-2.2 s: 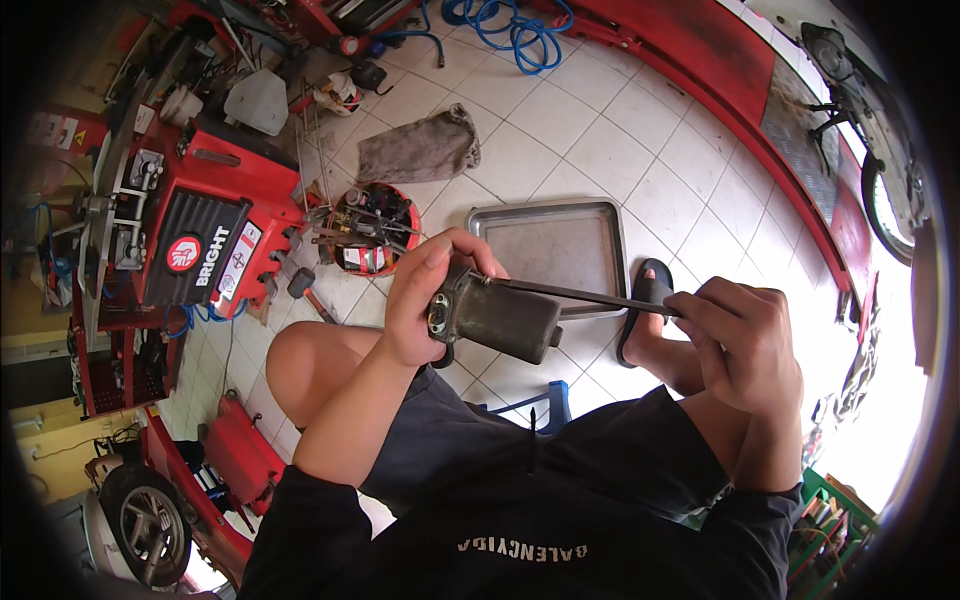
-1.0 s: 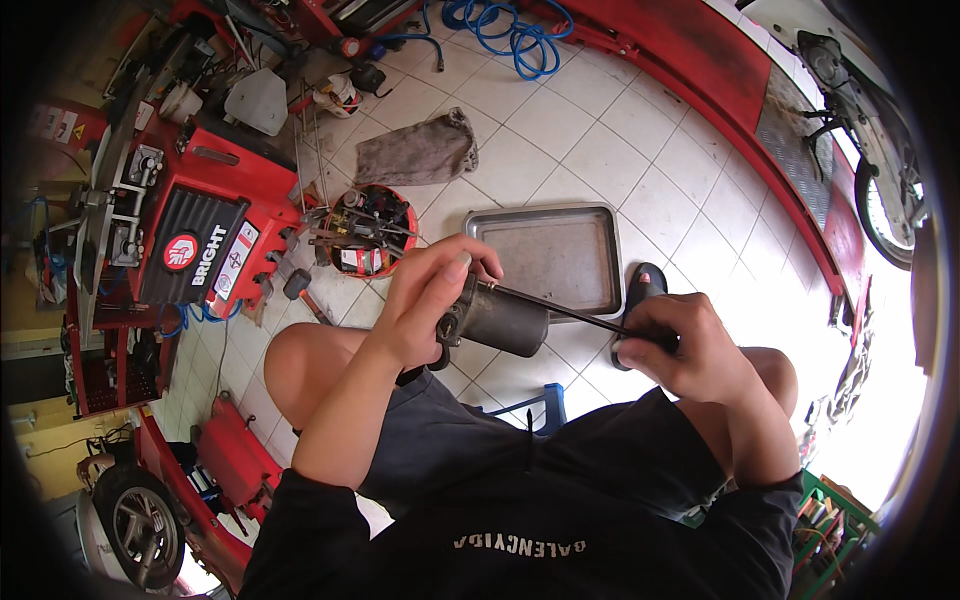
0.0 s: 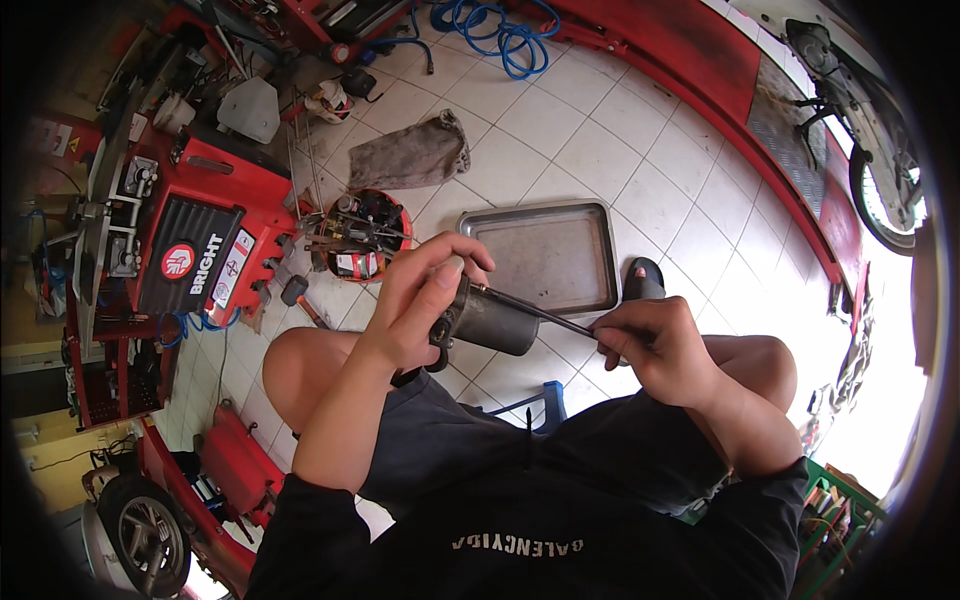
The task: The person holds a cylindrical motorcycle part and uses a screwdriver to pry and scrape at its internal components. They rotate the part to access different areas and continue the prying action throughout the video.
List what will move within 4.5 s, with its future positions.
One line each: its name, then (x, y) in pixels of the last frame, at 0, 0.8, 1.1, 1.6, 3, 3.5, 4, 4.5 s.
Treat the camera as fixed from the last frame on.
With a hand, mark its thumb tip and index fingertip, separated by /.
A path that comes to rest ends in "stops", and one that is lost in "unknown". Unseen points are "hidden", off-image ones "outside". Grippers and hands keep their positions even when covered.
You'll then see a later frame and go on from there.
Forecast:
cylindrical metal starter motor: (489, 319) (494, 324) (498, 328) (501, 332) (508, 339) (511, 340) stops
long red-handled screwdriver: (615, 342) (622, 351) (621, 352) (620, 355) (622, 356) (622, 359) (621, 356) (631, 360)
left hand: (453, 273)/(484, 270) (474, 283)/(492, 273) (478, 281)/(501, 274) (484, 286)/(506, 278) (495, 293)/(516, 284) (495, 290)/(516, 282) (500, 287)/(520, 284) (508, 289)/(525, 284)
right hand: (601, 343)/(599, 333) (593, 350)/(584, 317) (592, 351)/(583, 318) (587, 350)/(579, 320) (586, 351)/(573, 321) (586, 343)/(577, 309) (586, 340)/(575, 311) (597, 361)/(594, 326)

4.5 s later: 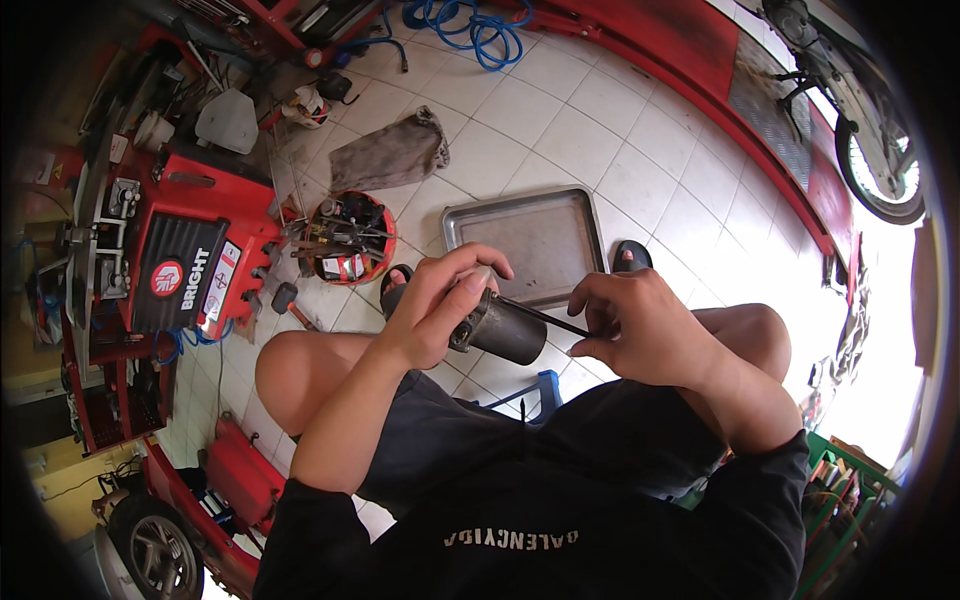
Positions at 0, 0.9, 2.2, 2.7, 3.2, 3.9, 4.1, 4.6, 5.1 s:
cylindrical metal starter motor: (498, 327) (505, 323) (498, 314) (492, 341) (485, 334) (456, 295) (453, 319) (454, 316) (453, 331)
long red-handled screwdriver: (618, 345) (617, 340) (610, 329) (606, 369) (597, 352) (603, 297) (588, 328) (591, 285) (588, 317)
left hand: (485, 280)/(504, 274) (479, 270)/(505, 273) (471, 260)/(499, 261) (462, 298)/(488, 309) (456, 280)/(473, 299) (405, 269)/(432, 252) (448, 321)/(426, 270) (413, 301)/(435, 287) (408, 299)/(437, 300)
right hand: (583, 348)/(579, 313) (584, 334)/(570, 304) (590, 329)/(578, 316) (578, 356)/(560, 368) (559, 365)/(568, 364) (598, 308)/(574, 274) (573, 337)/(555, 324) (608, 297)/(574, 275) (581, 326)/(566, 310)

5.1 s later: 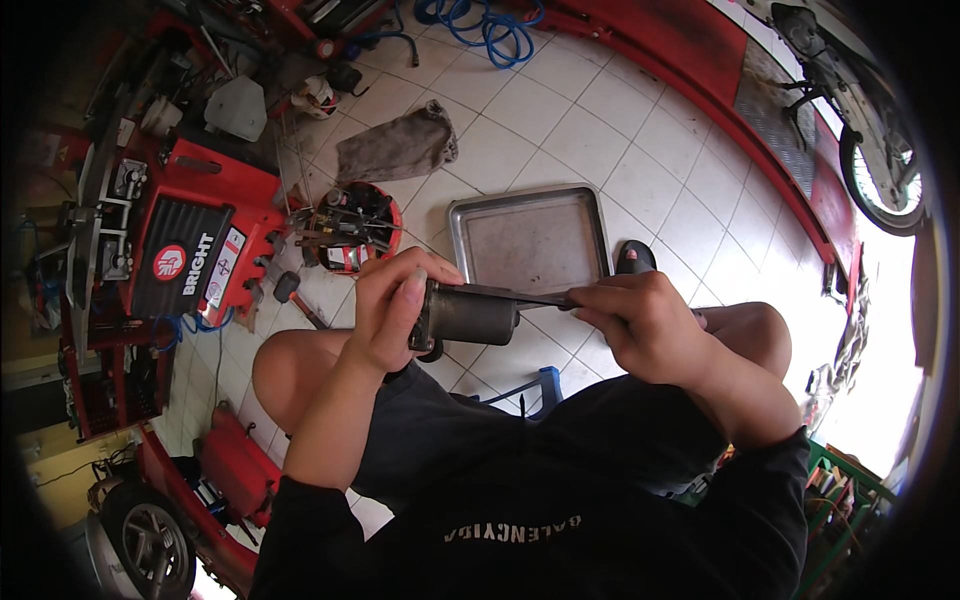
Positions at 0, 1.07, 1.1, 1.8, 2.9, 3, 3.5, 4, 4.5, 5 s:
cylindrical metal starter motor: (463, 315) (465, 291) (468, 289) (327, 198) (287, 174) (302, 173) (406, 193) (477, 193) (479, 180) (473, 186)
long red-handled screwdriver: (597, 306) (606, 272) (611, 265) (575, 262) (512, 272) (521, 239) (608, 227) (567, 225) (571, 226) (558, 233)
small metal screw: hidden hidden hidden hidden hidden hidden (511, 240) (468, 253) (466, 237) (462, 239)
left hand: (420, 281)/(448, 285) (412, 248)/(451, 258) (413, 243)/(451, 253) (294, 208)/(345, 169) (231, 198)/(301, 144) (245, 178)/(329, 135) (272, 209)/(410, 126) (351, 219)/(464, 133) (354, 186)/(461, 132) (352, 189)/(455, 138)
right hand: (590, 315)/(575, 298) (606, 279)/(595, 267) (611, 272)/(600, 262) (566, 278)/(571, 274) (502, 277)/(511, 277) (510, 246)/(519, 249) (509, 260)/(516, 232) (496, 264)/(515, 241) (488, 248)/(505, 232) (486, 250)/(507, 244)

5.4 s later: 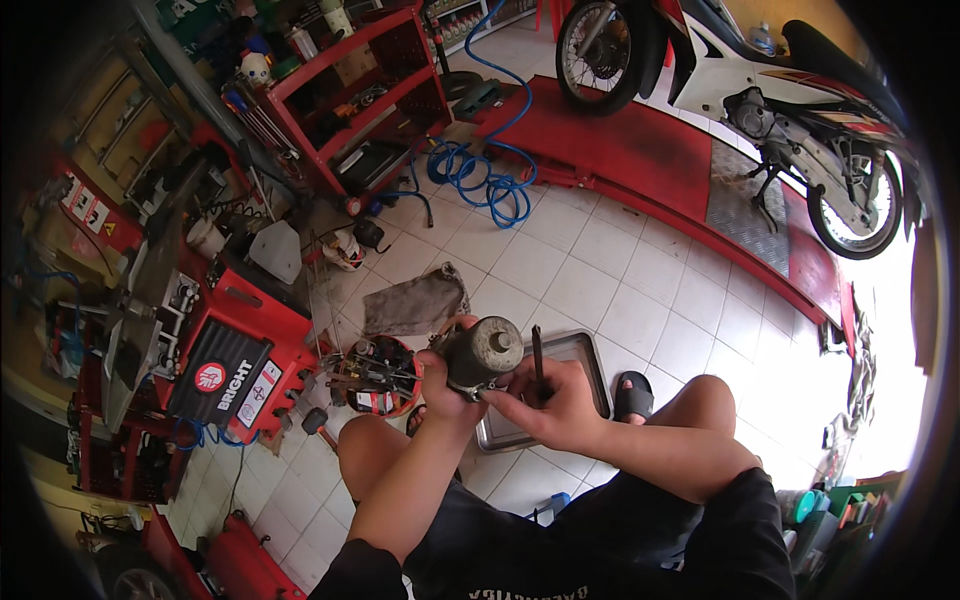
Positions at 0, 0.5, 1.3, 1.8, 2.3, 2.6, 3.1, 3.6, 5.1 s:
cylindrical metal starter motor: (482, 354) (479, 336) (486, 331) (487, 331) (486, 330) (472, 324) (418, 318) (412, 321) (471, 341)
long red-handled screwdriver: (540, 387) (532, 366) (534, 361) (539, 362) (537, 358) (551, 324) (587, 307) (600, 302) (623, 259)
left hand: (407, 355)/(469, 323) (406, 336)/(462, 308) (422, 328)/(473, 307) (422, 330)/(474, 307) (428, 325)/(473, 305) (403, 319)/(458, 293) (363, 316)/(422, 304) (361, 315)/(414, 298) (394, 331)/(460, 309)
right hand: (493, 400)/(503, 389) (487, 377)/(498, 364) (489, 369)/(501, 358) (495, 369)/(506, 360) (498, 368)/(509, 359) (538, 327)/(526, 311) (585, 281)/(574, 250) (599, 289)/(558, 229) (585, 291)/(562, 288)

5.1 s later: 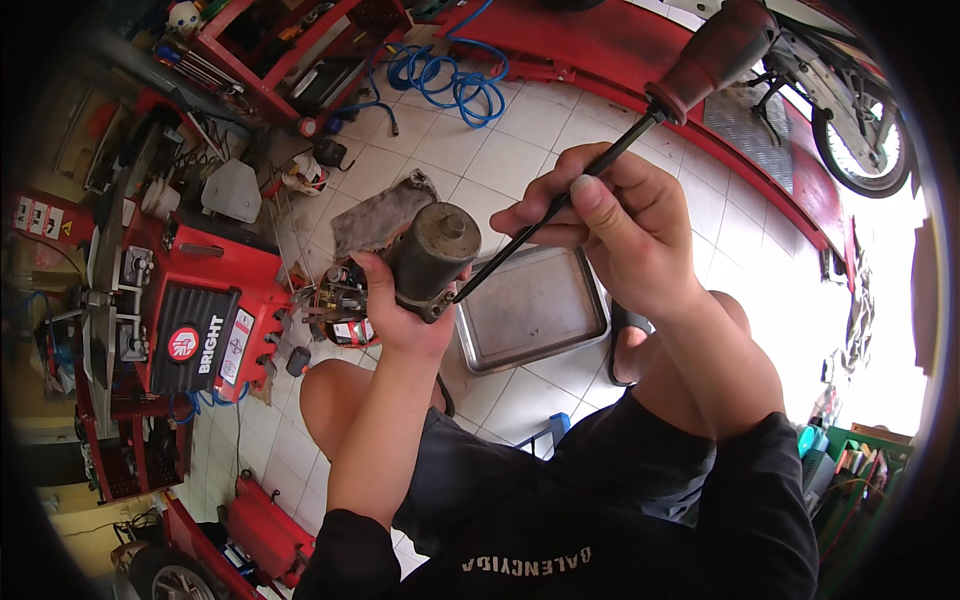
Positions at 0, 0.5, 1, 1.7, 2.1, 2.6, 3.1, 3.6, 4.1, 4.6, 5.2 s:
cylindrical metal starter motor: (432, 258) (429, 252) (427, 255) (457, 261) (468, 264) (488, 265) (495, 272) (490, 271) (479, 272) (451, 291) (457, 277)
long red-handled screwdriver: (630, 136) (639, 147) (630, 152) (616, 143) (613, 146) (629, 171) (625, 170) (638, 177) (636, 192) (561, 158) (541, 166)
left hand: (335, 259)/(415, 220) (339, 252)/(418, 218) (333, 257)/(416, 222) (375, 250)/(444, 226) (396, 245)/(463, 233) (419, 245)/(480, 235) (431, 248)/(491, 245) (425, 244)/(483, 239) (406, 248)/(470, 243) (391, 255)/(456, 242) (403, 249)/(455, 228)
right hand: (577, 181)/(542, 178) (581, 188)/(548, 182) (565, 202)/(533, 194) (545, 220)/(525, 180) (556, 205)/(532, 181) (568, 211)/(554, 213) (577, 213)/(561, 217) (570, 209)/(560, 198) (540, 243)/(559, 218) (507, 246)/(537, 232) (531, 231)/(531, 233)

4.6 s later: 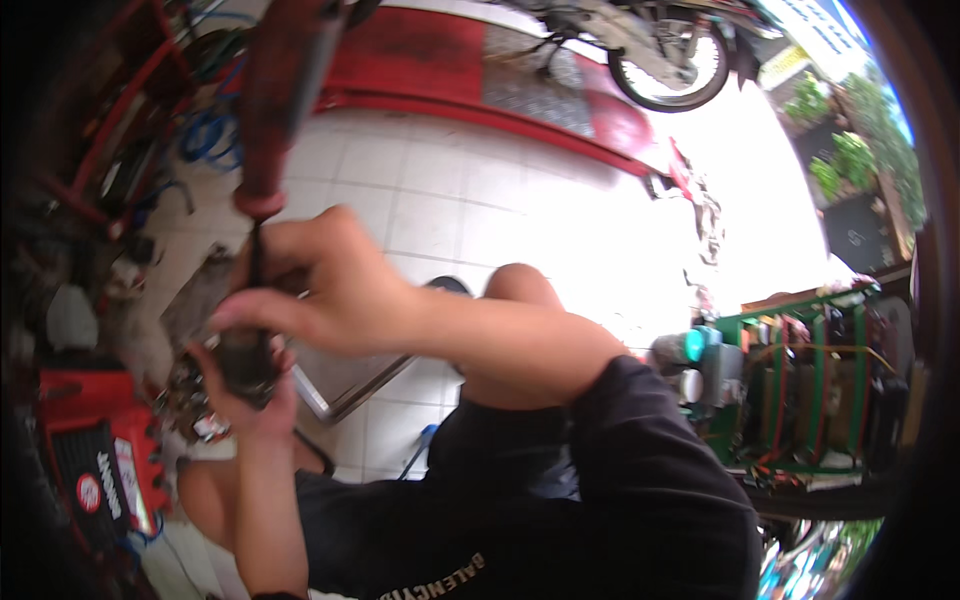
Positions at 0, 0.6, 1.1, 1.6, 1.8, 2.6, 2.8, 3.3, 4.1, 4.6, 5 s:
cylindrical metal starter motor: (247, 363) (248, 348) (277, 359) (290, 337) (303, 349) (303, 345) (300, 344) (292, 353) (195, 343) (120, 440) (115, 429)
long red-handled screwdriver: (258, 217) (248, 231) (239, 268) (311, 234) (367, 251) (377, 263) (369, 266) (378, 265) (385, 182) (338, 293) (381, 350)
left hand: (189, 347)/(234, 316) (196, 338)/(229, 303) (237, 335)/(265, 316) (243, 327)/(296, 318) (252, 322)/(301, 316) (247, 332)/(274, 326) (241, 330)/(274, 322) (239, 329)/(268, 330) (153, 333)/(185, 314) (115, 484)/(118, 382) (102, 449)/(116, 387)
right hand: (229, 322)/(260, 295) (254, 297)/(260, 296) (258, 374)/(219, 336) (318, 289)/(223, 267) (361, 325)/(345, 364) (335, 265)/(383, 304) (366, 231)/(397, 282) (371, 212)/(407, 269) (342, 179)/(365, 204) (313, 310)/(325, 305) (381, 358)/(386, 348)

